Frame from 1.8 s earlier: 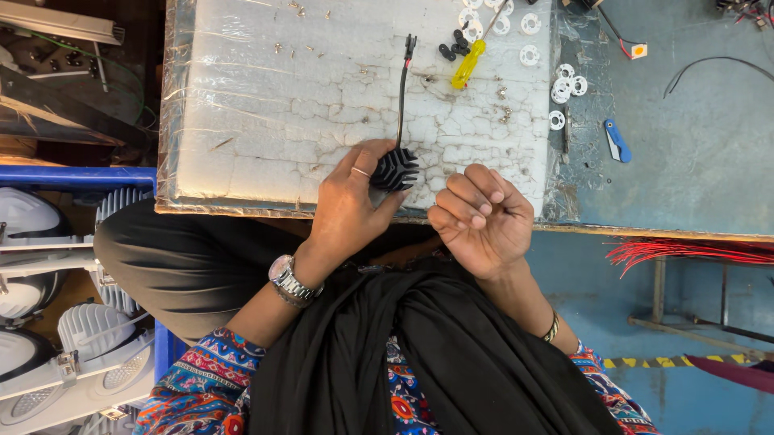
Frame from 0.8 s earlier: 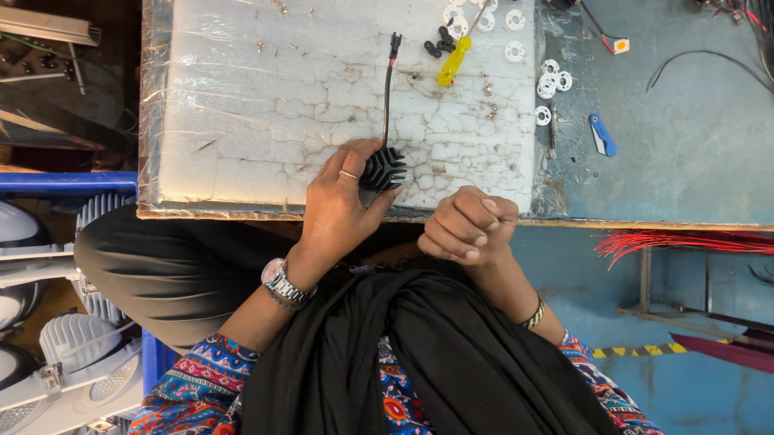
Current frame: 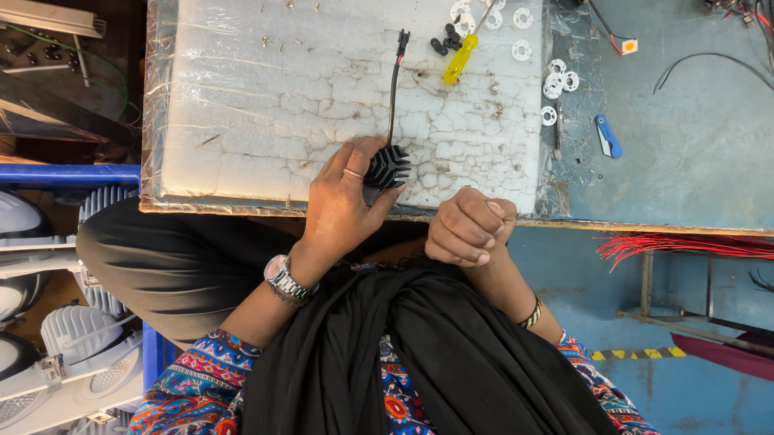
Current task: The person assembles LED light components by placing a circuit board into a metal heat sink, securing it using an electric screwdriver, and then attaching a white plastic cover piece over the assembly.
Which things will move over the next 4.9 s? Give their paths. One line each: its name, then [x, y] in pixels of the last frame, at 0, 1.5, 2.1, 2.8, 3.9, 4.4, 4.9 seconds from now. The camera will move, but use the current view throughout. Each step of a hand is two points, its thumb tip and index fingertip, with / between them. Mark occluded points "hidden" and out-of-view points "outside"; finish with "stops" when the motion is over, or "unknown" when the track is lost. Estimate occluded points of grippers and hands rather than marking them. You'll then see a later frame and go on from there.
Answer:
left hand: [398, 188]/[380, 140] [396, 188]/[379, 139] [395, 188]/[378, 138] [410, 208]/[409, 184] [407, 228]/[410, 228] [406, 233]/[408, 230] [404, 238]/[405, 232]
right hand: [498, 209]/[503, 233] [459, 192]/[440, 207] [453, 191]/[442, 204] [445, 204]/[435, 222] [423, 225]/[433, 243] [419, 230]/[431, 244] [417, 232]/[428, 244]

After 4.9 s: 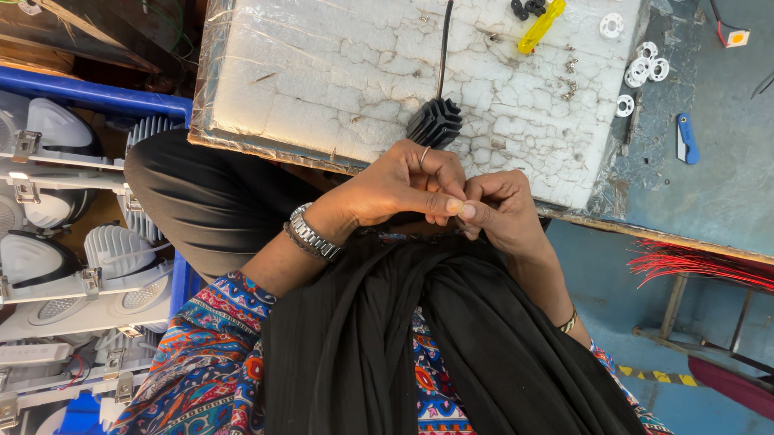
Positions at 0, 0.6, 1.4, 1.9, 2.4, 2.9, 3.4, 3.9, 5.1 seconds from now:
black finned heat sink with cable: [434, 123] [434, 123] [441, 131] [439, 132] [441, 126] [447, 133] [439, 130] stops
left hand: [454, 209]/[455, 204] [456, 208]/[453, 203] [452, 173]/[443, 98] [450, 163]/[437, 95] [449, 150]/[445, 93] [440, 145]/[452, 110] [442, 153]/[449, 117] [445, 159]/[454, 121] [442, 159]/[448, 117]
right hand: [465, 206]/[472, 221] [467, 205]/[468, 218] [486, 150]/[481, 158] [487, 77]/[484, 34] [459, 146]/[466, 146] [417, 190]/[420, 183] [429, 196]/[409, 199] [561, 20]/outside [470, 139]/[478, 138]

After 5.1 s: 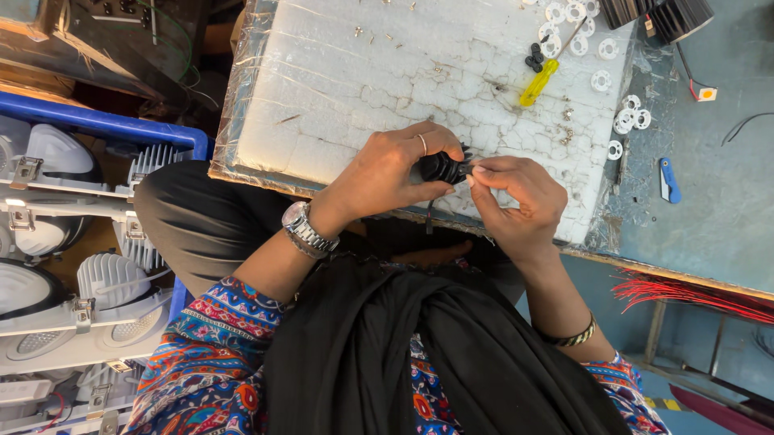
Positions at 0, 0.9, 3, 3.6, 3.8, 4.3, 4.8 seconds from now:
black finned heat sink with cable: [445, 166] [450, 164] [462, 164] [469, 163] [466, 164] [457, 157] [458, 150]
green electric screwdriver: hidden hidden outside outside outside [700, 121] [668, 102]
left hand: [448, 192]/[456, 155] [454, 172]/[451, 163] [464, 175]/[459, 166] [472, 180]/[465, 171] [475, 181]/[464, 169] [473, 188]/[461, 163] [472, 175]/[467, 159]
right hand: [474, 175]/[483, 174] [491, 169]/[483, 161] outside outside outside outside outside

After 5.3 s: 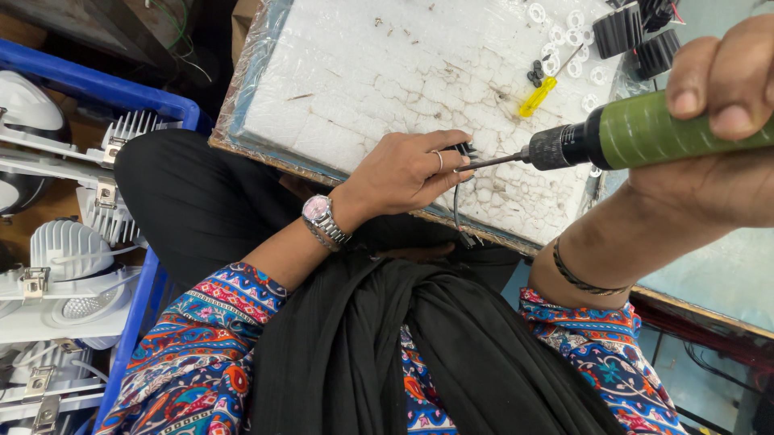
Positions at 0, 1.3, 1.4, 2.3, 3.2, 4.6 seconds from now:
green electric screwdriver: [647, 129] [649, 146] [643, 145] [615, 150] [636, 99] [640, 148]
left hand: [466, 178]/[463, 165] [455, 170]/[454, 164] [454, 171]/[453, 165] [461, 170]/[455, 166] [455, 167]/[471, 150] [449, 165]/[466, 161]
right hand: outside/[735, 139] outside/[741, 144] outside/[741, 140] [770, 138]/[700, 151] outside/[683, 78] outside/[695, 104]

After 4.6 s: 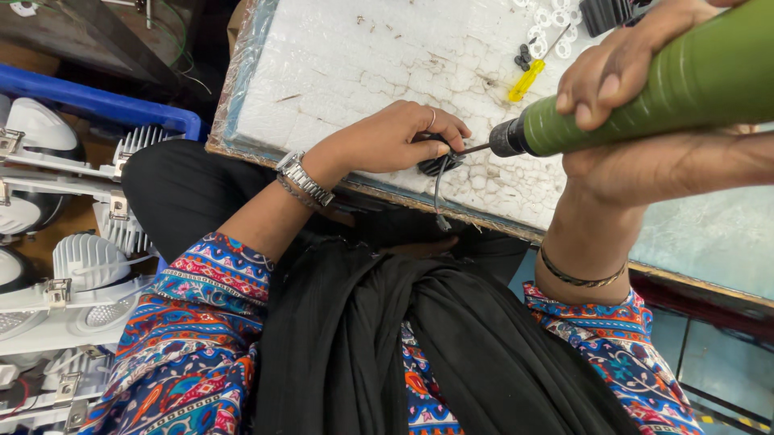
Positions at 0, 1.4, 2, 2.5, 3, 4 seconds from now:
green electric screwdriver: [611, 111] outside [628, 83] [620, 118] [649, 114] [636, 103]
small black cable clamp: [451, 156] [451, 173] hidden hidden hidden hidden
left hand: [437, 153]/[453, 149] [400, 52]/[404, 39] [450, 134]/[426, 127] [451, 160]/[422, 153] [355, 93]/[352, 80] [392, 71]/[381, 74]
right hand: outside/[659, 62] outside [758, 72]/[714, 71] [764, 112]/[739, 125] [714, 94]/[707, 102] outside/[730, 71]

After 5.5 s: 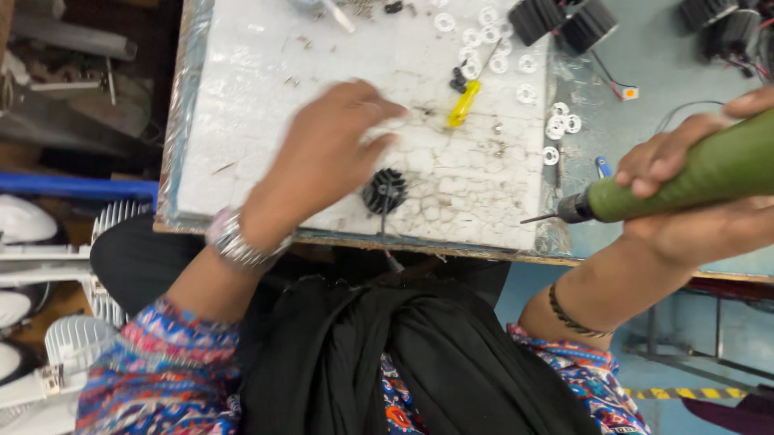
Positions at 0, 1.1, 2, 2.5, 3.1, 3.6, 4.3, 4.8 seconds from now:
black finned heat sink with cable: [385, 191] [385, 191] [392, 197] [381, 194] [394, 203] [389, 202] [391, 201] [406, 208]
green electric screwdriver: [659, 184] [585, 190] [578, 173] [594, 168] [600, 161] [602, 174] [598, 180] [626, 180]
small black cable clamp: hidden hidden hidden [381, 197] [397, 203] [389, 208] hidden hidden
left hand: [392, 140]/[399, 114] [398, 179]/[371, 176] [399, 226]/[382, 216] [374, 213]/[366, 178] [402, 224]/[398, 182] [382, 215]/[391, 174] [393, 211]/[391, 172] [407, 239]/[415, 180]
right hand: outside/[716, 149] [767, 213]/[661, 146] [739, 209]/[657, 148] [751, 201]/[674, 149] [754, 213]/[692, 167] [738, 221]/[686, 183] [719, 213]/[680, 184] [720, 209]/[687, 188]

